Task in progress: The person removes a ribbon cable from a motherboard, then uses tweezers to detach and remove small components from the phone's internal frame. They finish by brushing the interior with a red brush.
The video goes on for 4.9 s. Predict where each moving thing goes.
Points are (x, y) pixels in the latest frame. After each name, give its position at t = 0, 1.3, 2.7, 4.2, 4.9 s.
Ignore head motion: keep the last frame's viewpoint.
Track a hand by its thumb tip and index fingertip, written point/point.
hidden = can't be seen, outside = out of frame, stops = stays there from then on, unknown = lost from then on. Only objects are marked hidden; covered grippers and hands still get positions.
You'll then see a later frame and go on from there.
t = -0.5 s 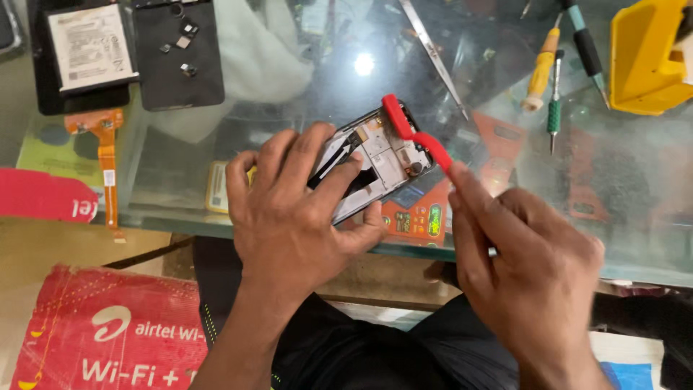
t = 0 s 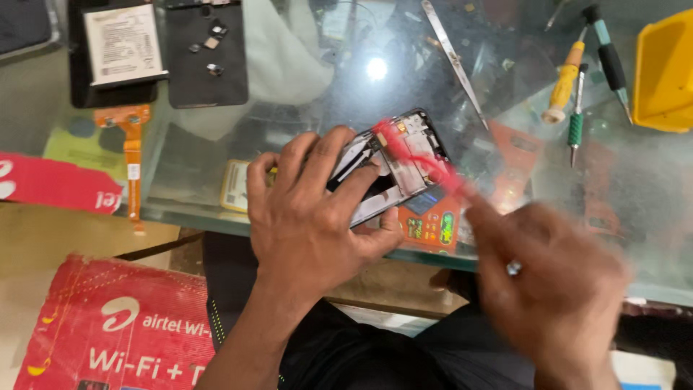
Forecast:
red brush: (440, 172) (460, 161) (466, 151) (476, 151) (504, 207)
right hand: (500, 230)/(498, 201) (482, 224)/(483, 194) (471, 227)/(471, 196) (505, 229)/(509, 196) (519, 248)/(512, 213)

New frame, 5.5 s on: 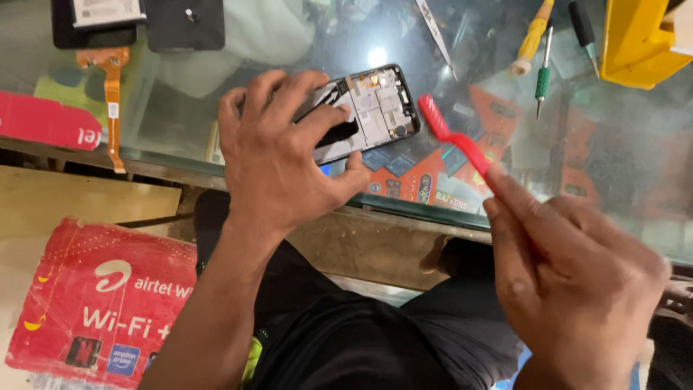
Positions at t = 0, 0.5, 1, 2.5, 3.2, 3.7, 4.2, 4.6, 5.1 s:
red brush: (473, 155) (444, 145) (442, 127) (443, 137) (446, 137) (503, 105) (415, 114) (401, 102) (499, 27)
right hand: (498, 208)/(506, 175) (468, 196)/(470, 164) (461, 186)/(464, 151) (462, 200)/(464, 160) (459, 182)/(456, 139) (536, 159)/(556, 126) (431, 130)/(428, 108) (425, 115)/(426, 96) (485, 65)/(494, 80)

